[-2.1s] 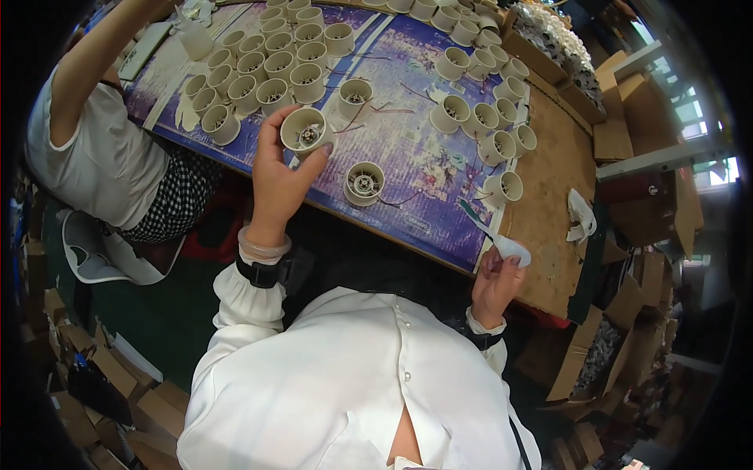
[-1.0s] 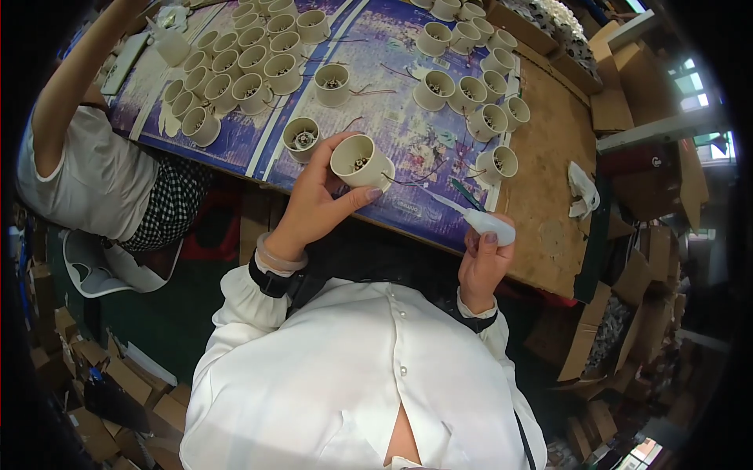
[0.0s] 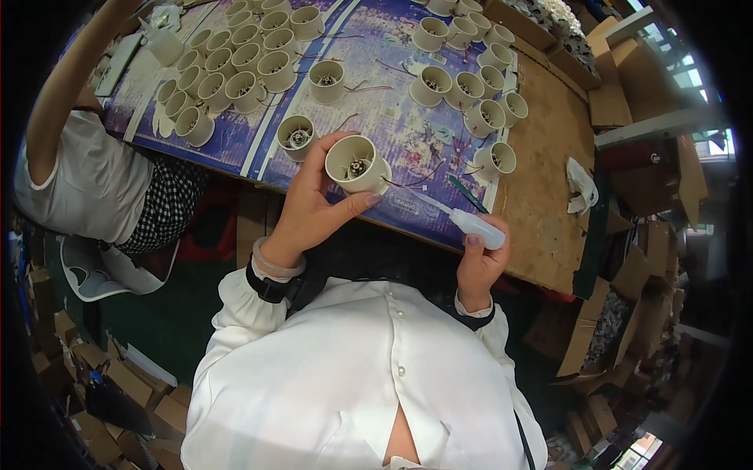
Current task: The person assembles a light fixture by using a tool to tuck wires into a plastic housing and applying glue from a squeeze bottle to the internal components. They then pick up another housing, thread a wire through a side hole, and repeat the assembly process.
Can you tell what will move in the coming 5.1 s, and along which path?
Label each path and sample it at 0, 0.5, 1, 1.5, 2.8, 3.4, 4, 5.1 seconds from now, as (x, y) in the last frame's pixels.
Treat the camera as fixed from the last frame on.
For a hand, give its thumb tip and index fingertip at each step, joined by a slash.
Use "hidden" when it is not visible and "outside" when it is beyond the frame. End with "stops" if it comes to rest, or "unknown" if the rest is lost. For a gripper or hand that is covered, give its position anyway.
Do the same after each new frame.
cream plastic housing with wires: (358, 166) (361, 172) (377, 188) (379, 189) hidden (380, 195) stops
white glue squeeze bottle: (476, 228) (475, 240) (486, 252) (479, 260) (479, 270) (479, 270) (474, 270) (493, 267)
left hand: (375, 201)/(352, 137) (379, 206)/(356, 144) (388, 214)/(370, 158) (395, 221)/(371, 166) unknown
right hand: (470, 232)/(478, 218) (455, 245)/(481, 230) (459, 257)/(491, 241) (454, 265)/(484, 250) (468, 272)/(478, 260) (469, 270)/(478, 260) (468, 270)/(475, 261) (477, 267)/(495, 254)

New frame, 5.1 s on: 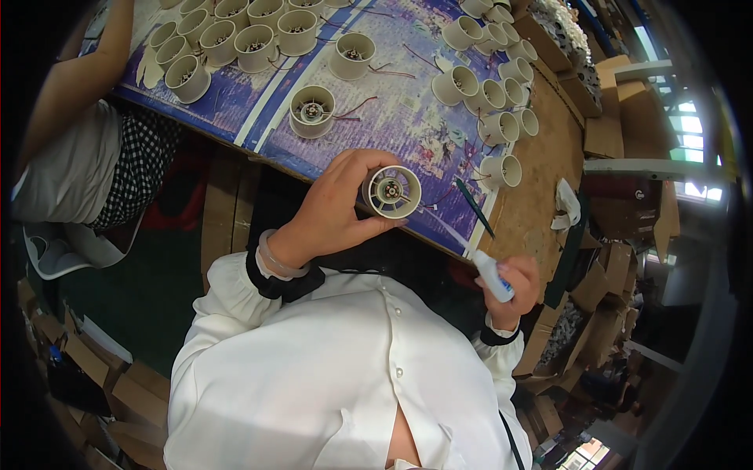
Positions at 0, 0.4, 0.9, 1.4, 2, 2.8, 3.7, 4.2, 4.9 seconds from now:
cream plastic housing with wires: (392, 192) (388, 186) (339, 142) (322, 94) (270, 93) (279, 95) stops
cream plastic housing with wires: (464, 32) (464, 32) (464, 32) (464, 32) (464, 32) (464, 32) (464, 32) (464, 32) (461, 14)
white glue squeeze bottle: (492, 275) (525, 241) (520, 230) (527, 236) (512, 219) (512, 208) (514, 214) (524, 221) (524, 221)
left hand: (395, 219)/(395, 165) (385, 213)/(387, 159) (337, 161)/(334, 113) (323, 113)/(315, 67) (275, 115)/(258, 72) (405, 117)/(398, 79) (379, 135)/(360, 147) (469, 53)/(457, 49) (471, 32)/outside
right hand: (473, 272)/(498, 264) (535, 252)/(520, 240) (519, 240)/(512, 226) (523, 242)/(523, 222) (500, 218)/(507, 210) (500, 206)/(512, 203) (498, 215)/(522, 212) (505, 241)/(533, 242) (498, 247)/(521, 246)

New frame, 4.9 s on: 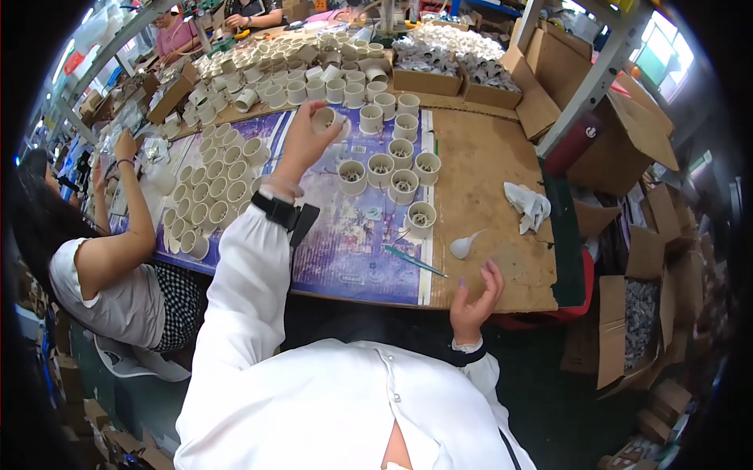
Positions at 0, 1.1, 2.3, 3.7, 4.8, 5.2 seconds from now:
cream plastic housing with wires: (328, 123) (359, 245) (341, 239) (336, 242) (346, 238) (343, 242)
left hand: (341, 131)/(325, 108) (376, 269)/(348, 216) (346, 250)/(347, 215) (326, 231)/(345, 220) (359, 252)/(341, 222) (357, 257)/(342, 228)
right hand: (461, 282)/(478, 270) (389, 244)/(391, 239) (381, 253)/(383, 247) (366, 265)/(368, 259) (376, 274)/(376, 267) (437, 270)/(435, 259)

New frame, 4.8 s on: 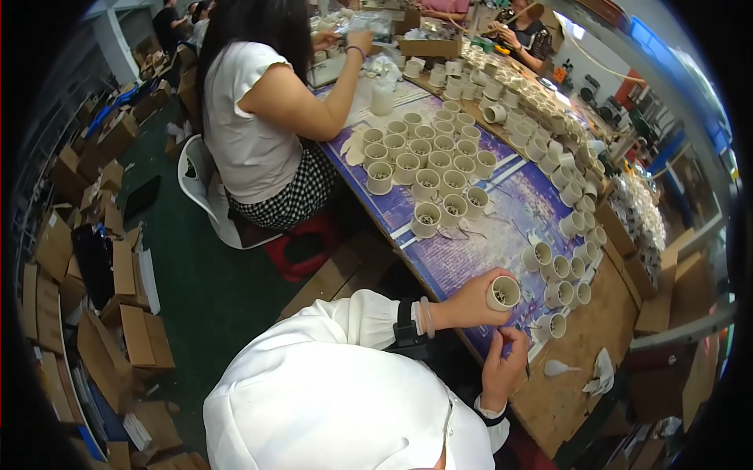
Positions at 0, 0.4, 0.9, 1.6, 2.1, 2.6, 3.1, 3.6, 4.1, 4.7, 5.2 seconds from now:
cream plastic housing with wires: (502, 294) (497, 294) (493, 293) (493, 296) (485, 309) stops
dark green tweezers: (524, 346) (522, 346) (511, 348) (519, 348) (525, 348) (548, 346) (523, 322) (515, 326) (523, 320) stops
left hand: (506, 313)/(513, 281) (500, 315)/(510, 286) (495, 313)/(502, 285) (492, 317)/(500, 288) (486, 326)/(499, 298) stops
right hand: (499, 337)/(505, 333) (525, 368)/(531, 360) (520, 372)/(526, 358) (524, 375)/(528, 363) (513, 353)/(523, 345) (527, 344)/(541, 337) (505, 320)/(517, 319) (497, 321)/(509, 319) (506, 318)/(515, 317) stops

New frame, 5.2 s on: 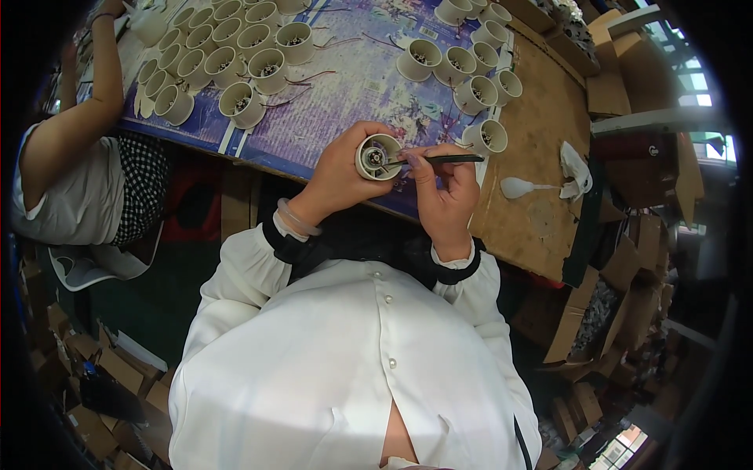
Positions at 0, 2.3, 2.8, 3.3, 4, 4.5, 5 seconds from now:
dark green tweezers: (439, 160) (435, 164) (430, 169) (433, 170) (434, 172) (433, 176) (430, 177)
right hand: (413, 161)/(425, 154) (411, 164)/(422, 157) (405, 165)/(419, 158) (410, 168)/(421, 161) (410, 169)/(422, 163) stops

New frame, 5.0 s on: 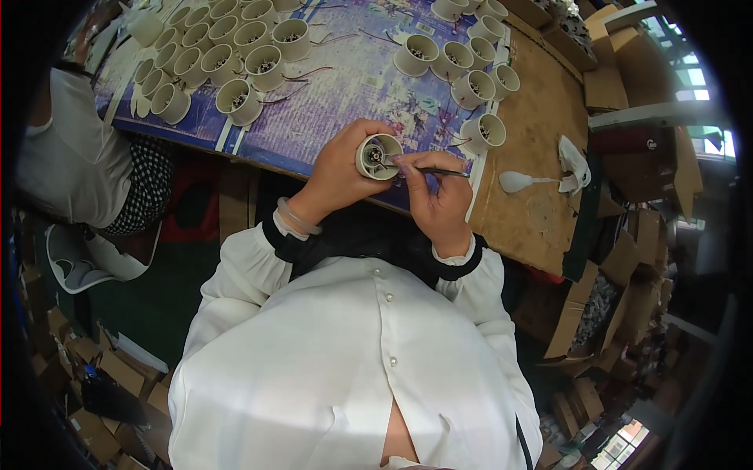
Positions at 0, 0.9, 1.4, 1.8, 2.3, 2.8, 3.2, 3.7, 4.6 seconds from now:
cream plastic housing with wires: (367, 141) (347, 114) (362, 113) stops
cream plastic housing with wires: (485, 132) (485, 132) (478, 137) (423, 150) (409, 124) (406, 138) (419, 152) (424, 177) (411, 175)
dark green tweezers: (428, 170) (505, 141) (493, 139) (458, 177) (458, 180) (459, 182) (488, 175) (498, 189) (499, 206)
right hand: (404, 165)/(417, 161) (495, 150)/(509, 139) (469, 151)/(500, 124) (429, 180)/(455, 141) (434, 168)/(445, 149) (439, 171)/(444, 163) (467, 157)/(465, 148) (474, 172)/(474, 166) (466, 175)/(465, 165)

